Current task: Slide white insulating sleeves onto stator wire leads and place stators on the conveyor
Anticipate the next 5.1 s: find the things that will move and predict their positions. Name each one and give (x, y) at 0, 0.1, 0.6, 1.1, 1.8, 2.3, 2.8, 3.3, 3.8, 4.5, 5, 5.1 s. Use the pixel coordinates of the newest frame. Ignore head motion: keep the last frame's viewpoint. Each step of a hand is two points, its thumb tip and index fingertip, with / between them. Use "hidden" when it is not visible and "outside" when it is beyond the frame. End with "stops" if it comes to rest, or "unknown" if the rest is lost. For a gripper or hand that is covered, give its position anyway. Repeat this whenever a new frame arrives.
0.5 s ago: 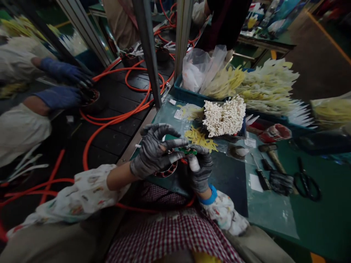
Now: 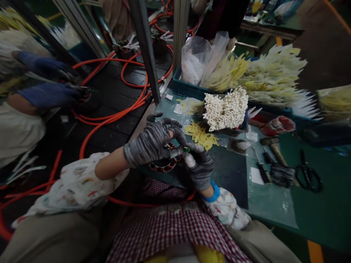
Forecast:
stator with white-sleeved leads and orange cable: (163, 157) (163, 158) (163, 158) (162, 157) (162, 157) (161, 156) (163, 158) (164, 157) (166, 156) (163, 158) (169, 162) (172, 166)
right hand: (183, 151)/(184, 147) (183, 152)/(185, 148) (180, 153)/(182, 149) (183, 148)/(184, 147) (173, 164)/(174, 160) (171, 166)/(173, 159) (186, 154)/(185, 154) (191, 154)/(187, 154) (166, 166)/(162, 163) (163, 165)/(160, 162) (171, 175)/(168, 175) unknown

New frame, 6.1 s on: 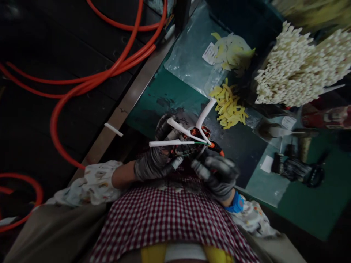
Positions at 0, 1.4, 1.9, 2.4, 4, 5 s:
stator with white-sleeved leads and orange cable: (185, 139) (190, 137) (192, 140) (194, 141) (188, 138) (190, 144)
left hand: (181, 155)/(188, 129) (187, 156)/(197, 131) (197, 156)/(208, 129) (193, 151)/(202, 126) (188, 153)/(178, 128) (186, 156)/(185, 143)

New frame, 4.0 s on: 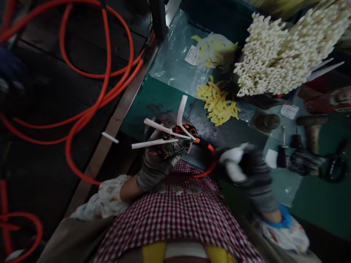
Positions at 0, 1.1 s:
stator with white-sleeved leads and orange cable: (177, 139) (182, 144)
left hand: (181, 154)/(163, 130) (181, 157)/(175, 144)

